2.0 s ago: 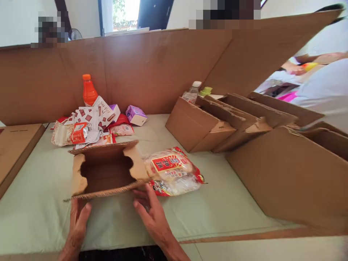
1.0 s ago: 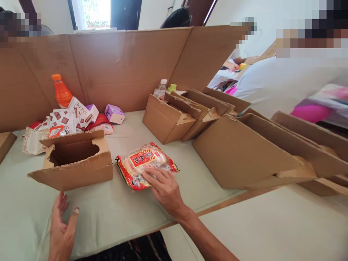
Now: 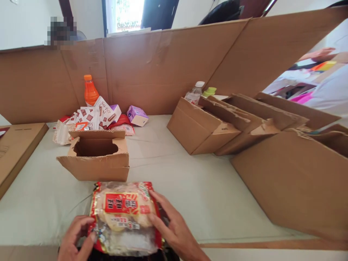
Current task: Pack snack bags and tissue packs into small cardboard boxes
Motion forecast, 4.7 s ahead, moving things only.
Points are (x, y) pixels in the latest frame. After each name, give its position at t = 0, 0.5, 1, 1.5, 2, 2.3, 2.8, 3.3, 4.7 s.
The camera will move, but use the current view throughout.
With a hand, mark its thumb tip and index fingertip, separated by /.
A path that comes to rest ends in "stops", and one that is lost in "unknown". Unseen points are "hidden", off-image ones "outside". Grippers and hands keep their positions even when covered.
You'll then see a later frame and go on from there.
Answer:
small cardboard box: (99, 157) (99, 157) (112, 146) (127, 151) (104, 144) stops
red and clear rice cracker bag: (125, 217) (107, 207) (107, 207) (107, 207) (107, 207) (107, 207) (110, 208) (109, 205) (164, 136)
left hand: (93, 231)/(94, 221) (70, 191)/(67, 180) (91, 165)/(92, 158) (101, 174)/(101, 161) (84, 163)/(86, 157) (82, 164)/(82, 156) (96, 208)/(98, 191) (76, 226)/(81, 204) (65, 172)/(71, 155)
right hand: (152, 212)/(148, 191) (131, 175)/(131, 162) (129, 158)/(132, 156) (140, 170)/(148, 166) (118, 160)/(125, 155) (126, 162)/(129, 154) (125, 193)/(116, 183) (145, 201)/(131, 190) (164, 151)/(164, 151)

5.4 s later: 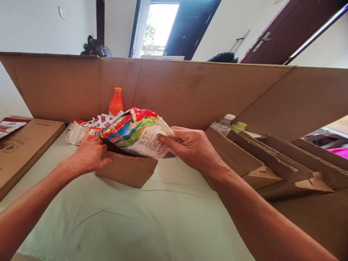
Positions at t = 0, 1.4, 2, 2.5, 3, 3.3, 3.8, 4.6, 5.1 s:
small cardboard box: (128, 165) (133, 170) (134, 167) (133, 167) (129, 168) (125, 171) stops
red and clear rice cracker bag: hidden (134, 144) (129, 156) (128, 160) (123, 163) (117, 158) stops
left hand: (109, 159)/(102, 159) (107, 161)/(105, 159) (108, 161)/(108, 160) (103, 163)/(107, 161) (102, 169)/(110, 171) (83, 184)/(84, 170) (97, 164)/(97, 155) (98, 166)/(103, 160) (98, 166)/(103, 161)

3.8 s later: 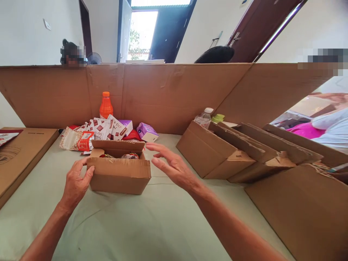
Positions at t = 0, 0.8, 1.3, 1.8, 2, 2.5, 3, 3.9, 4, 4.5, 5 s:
small cardboard box: (119, 170) (118, 168) (117, 171) (117, 173) (117, 175) (114, 175) (117, 173) (47, 215) (49, 212) outside outside
left hand: (91, 166)/(91, 158) (92, 168)/(96, 162) (92, 168)/(97, 163) (92, 168)/(97, 164) (92, 169)/(96, 160) (92, 168)/(99, 158) (92, 166)/(101, 159) (44, 233)/(38, 210) (44, 234)/(36, 211) (0, 200)/outside unknown
right hand: (151, 156)/(142, 148) (134, 164)/(130, 155) (125, 166)/(127, 170) (129, 146)/(127, 135) (126, 156)/(123, 151) (130, 165)/(123, 162) (139, 169)/(136, 158) (93, 197)/(90, 174) (91, 200)/(89, 174) (49, 169)/(45, 147) (30, 158)/(33, 143)

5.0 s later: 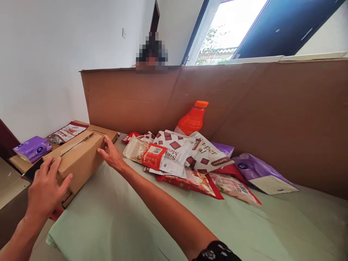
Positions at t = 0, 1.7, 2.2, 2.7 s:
small cardboard box: (77, 161) (277, 124) stops
right hand: (98, 152)/(102, 137) (111, 175)/(109, 172) (247, 222)/(238, 210) outside

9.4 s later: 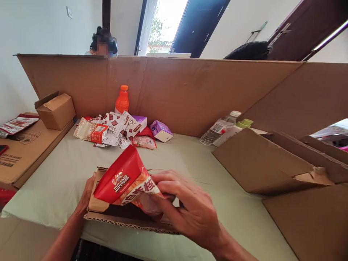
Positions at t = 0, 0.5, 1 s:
red snack pouch: (130, 185) (132, 185) (122, 190)
right hand: (156, 188)/(153, 197) (142, 180)/(141, 184) (140, 196)/(138, 201)

